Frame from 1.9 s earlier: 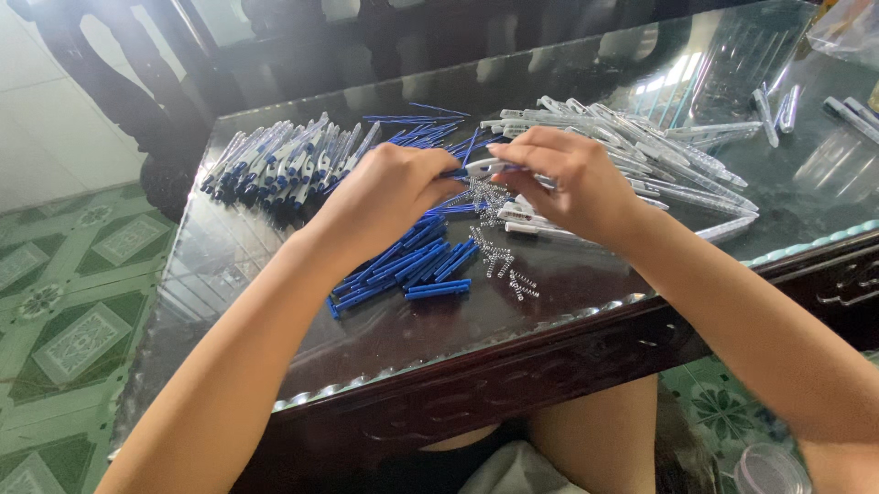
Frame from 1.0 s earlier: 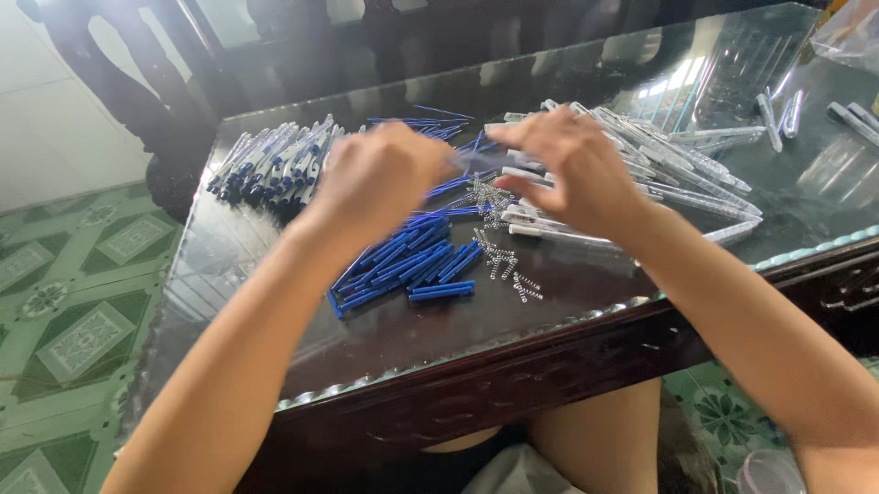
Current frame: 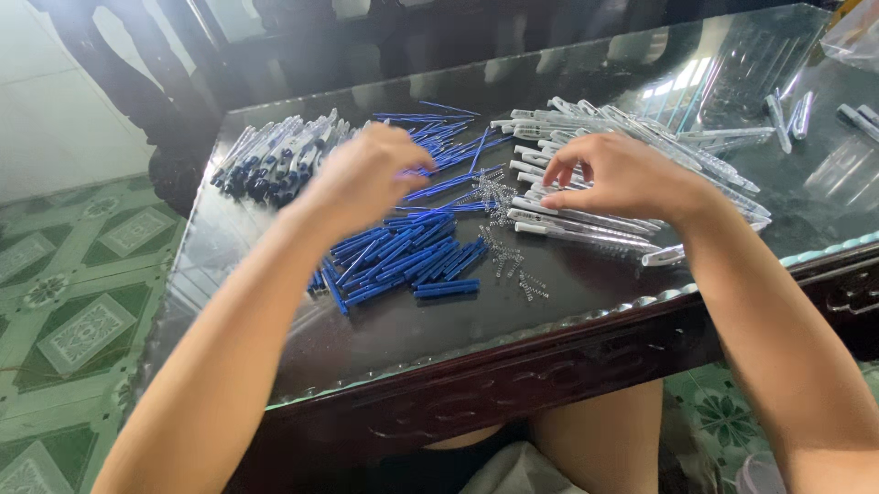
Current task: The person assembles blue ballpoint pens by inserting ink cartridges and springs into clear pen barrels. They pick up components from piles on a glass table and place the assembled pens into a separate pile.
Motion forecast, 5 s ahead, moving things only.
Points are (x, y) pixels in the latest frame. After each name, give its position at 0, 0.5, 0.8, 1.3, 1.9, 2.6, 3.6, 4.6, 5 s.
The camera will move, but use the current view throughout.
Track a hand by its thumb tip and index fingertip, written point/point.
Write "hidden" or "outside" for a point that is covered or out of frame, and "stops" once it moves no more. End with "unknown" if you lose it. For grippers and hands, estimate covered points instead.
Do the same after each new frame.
clear pen barrel with white clip: hidden hidden hidden (567, 183) (555, 168) (537, 175) (541, 155) (537, 155) (530, 174)
thin blue ink cartridge: hidden hidden hidden hidden hidden hidden hidden (425, 152) (467, 167)
small metal spring: hidden hidden hidden hidden (452, 179) (486, 172) hidden hidden hidden
left hand: (416, 184)/(424, 175) (459, 207)/(453, 197) (450, 203)/(445, 194) (446, 178)/(439, 178) (458, 183)/(454, 182) (487, 180)/(491, 161) (403, 165)/(396, 169) (411, 152)/(409, 153) (441, 167)/(434, 164)
right hand: (540, 207)/(549, 190) (550, 189)/(553, 178) (557, 183)/(558, 166) (557, 190)/(557, 175) (548, 169)/(550, 164) (512, 193)/(504, 178) (547, 152)/(530, 159) (551, 155)/(513, 149) (537, 175)/(498, 172)

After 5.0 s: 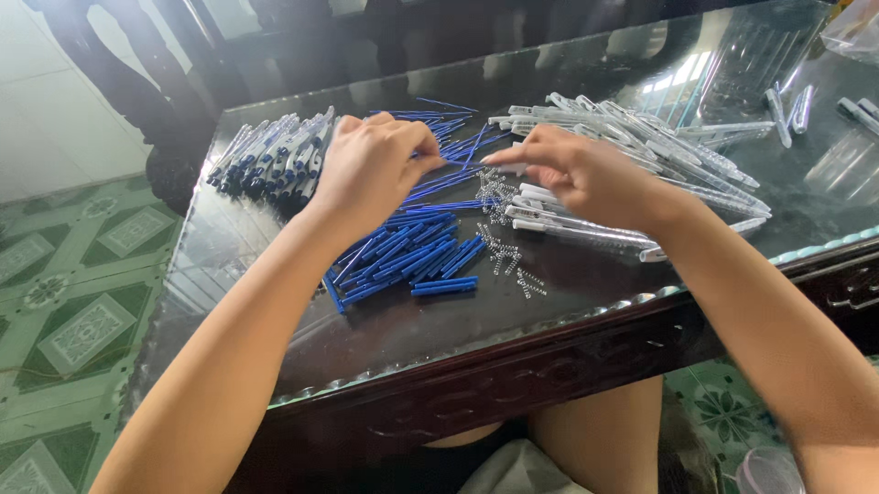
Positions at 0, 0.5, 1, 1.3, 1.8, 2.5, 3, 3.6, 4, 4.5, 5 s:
clear pen barrel with white clip: (525, 169) (524, 171) (524, 171) (521, 181) (521, 182) (517, 176) (518, 174) (517, 175) (330, 104) (256, 135) hidden
blue plastic pen plunger: hidden hidden (362, 224) (389, 197) (402, 198) (468, 178) (466, 179) (466, 179) hidden hidden hidden
left hand: (436, 163)/(429, 161) (336, 235)/(340, 223) (360, 232)/(352, 225) (399, 208)/(399, 204) (405, 207)/(411, 205) (471, 187)/(467, 184) (464, 193)/(447, 193) (466, 183)/(443, 189) (295, 115)/(261, 159) (255, 152)/(222, 166) (220, 117)/(202, 127)
right hand: (532, 170)/(492, 168) (532, 171)/(490, 171) (531, 169)/(488, 172) (524, 172)/(479, 182) (524, 173)/(477, 184) (504, 190)/(494, 164) (505, 175)/(496, 166) (504, 178)/(495, 163) (533, 176)/(541, 149) (533, 196)/(546, 171) (531, 200)/(545, 194)

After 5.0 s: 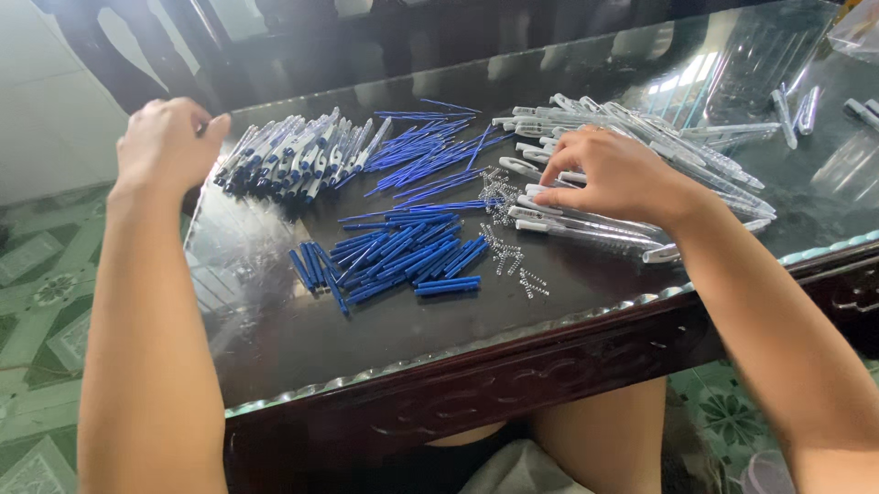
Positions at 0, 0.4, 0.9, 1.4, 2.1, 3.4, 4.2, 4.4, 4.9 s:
clear pen barrel with white clip: hidden hidden (543, 178) (533, 173) (525, 172) (513, 170) (556, 223) (583, 206) (551, 161)
left hand: (225, 116)/(208, 126) (271, 132)/(245, 123) (473, 196)/(492, 193) (474, 185)/(451, 200) (479, 179)/(483, 181) (478, 154)/(472, 174) unknown
right hand: (533, 200)/(547, 194) (543, 189)/(541, 184) (539, 174)/(545, 185) (530, 172)/(530, 178) (515, 176)/(507, 167) (503, 190)/(485, 173) (565, 226)/(541, 203) (591, 211)/(568, 184) (561, 173)/(529, 149)

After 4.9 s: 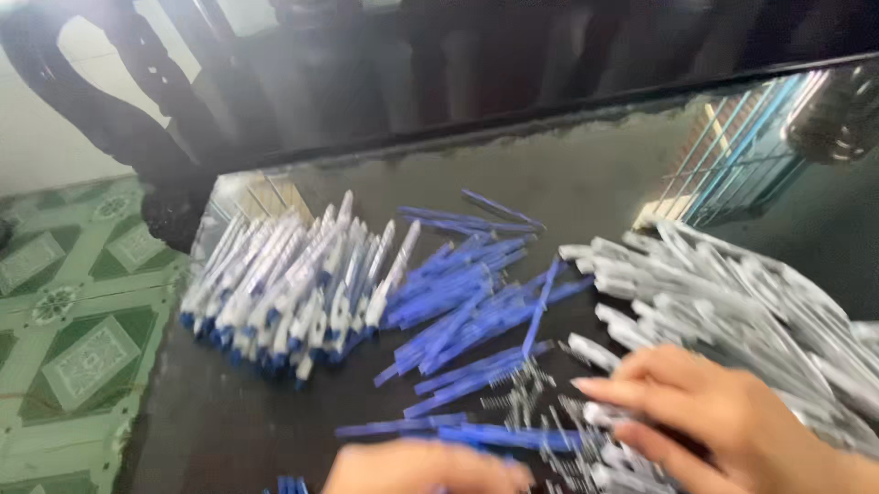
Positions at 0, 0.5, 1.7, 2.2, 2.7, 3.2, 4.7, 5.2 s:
clear pen barrel with white clip: (613, 419) (532, 310) (533, 333) (552, 299) (548, 307) (547, 317) (543, 313) (538, 318)
thin blue ink cartridge: hidden hidden hidden hidden hidden (428, 300) (474, 306) (477, 310)
small metal spring: hidden (493, 309) (485, 334) hidden hidden hidden hidden hidden
left hand: (492, 456)/(505, 442) (486, 327)/(494, 312) (487, 347)/(491, 269) (490, 368)/(484, 353) (422, 324)/(414, 317) (407, 310)/(406, 309) (423, 294)/(420, 311) (425, 297)/(423, 317)
right hand: (625, 437)/(584, 395) (526, 320)/(489, 306) (521, 344)/(496, 325) (544, 293)/(511, 261) (547, 302)/(512, 286) (543, 320)/(508, 306) (543, 317)/(513, 306) (543, 318)/(507, 309)

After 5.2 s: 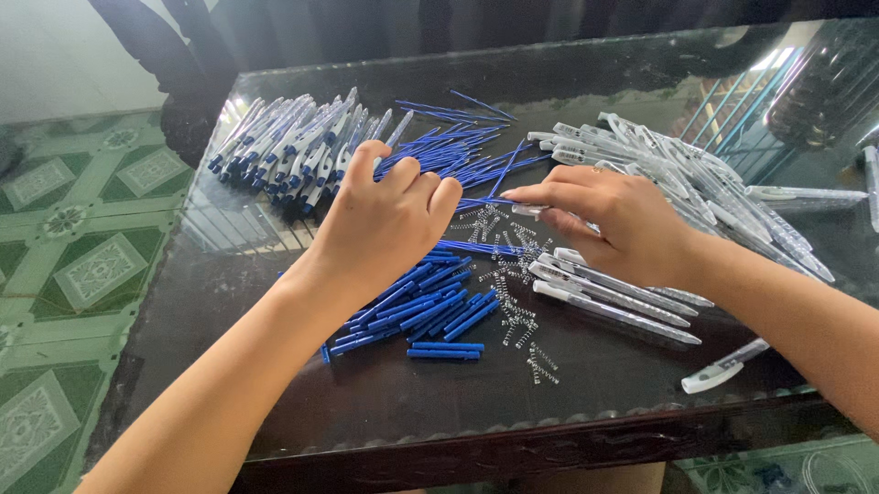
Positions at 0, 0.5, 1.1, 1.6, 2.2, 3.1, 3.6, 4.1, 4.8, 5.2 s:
blue plastic pen plunger: hidden hidden hidden hidden hidden hidden (392, 255) (437, 194) (424, 173) (411, 198)
left hand: (427, 186)/(424, 206) (413, 182)/(416, 204) (419, 181)/(419, 201) (423, 181)/(419, 205) (414, 171)/(411, 197) (384, 228)/(378, 230) (384, 264)/(378, 260) (434, 198)/(453, 160) (425, 173)/(443, 135) (442, 208)/(449, 193)
right hand: (549, 211)/(512, 202) (556, 200)/(512, 196) (561, 207)/(512, 204) (564, 210)/(512, 203) (564, 208)/(511, 202) (561, 206)/(520, 194) (563, 219)/(515, 212) (573, 220)/(513, 219) (575, 214)/(520, 205) (573, 205)/(524, 195)

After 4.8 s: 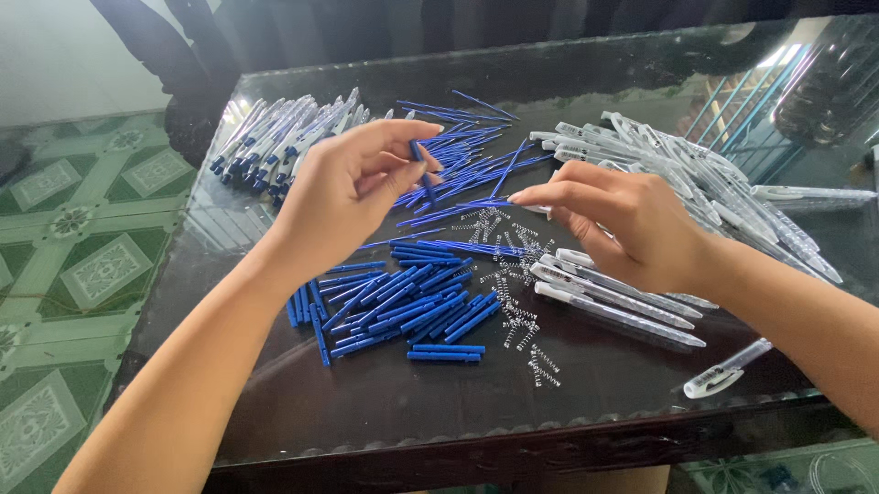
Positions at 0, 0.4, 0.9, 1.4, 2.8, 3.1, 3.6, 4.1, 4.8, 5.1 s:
clear pen barrel with white clip: (545, 209) (549, 202) (544, 206) (531, 214) (539, 222) (538, 225) (384, 98) (298, 135) hidden hidden
blue plastic pen plunger: (423, 172) (411, 197) (438, 203) (484, 216) (496, 230) (499, 231) hidden hidden hidden hidden
left hand: (424, 172)/(442, 133) (441, 207)/(448, 192) (440, 211)/(453, 200) (484, 224)/(489, 209) (500, 233)/(485, 228) (512, 235)/(478, 236) (344, 133)/(344, 144) (300, 156)/(273, 157) (467, 224)/(470, 212) (529, 187)/(532, 173)
right hand: (576, 213)/(520, 204) (574, 204)/(525, 194) (579, 210)/(521, 200) (551, 214)/(518, 200) (538, 223)/(537, 220) (545, 221)/(540, 220) (583, 181)/(570, 138) (604, 223)/(597, 220) (580, 226)/(575, 202) (590, 226)/(591, 209)

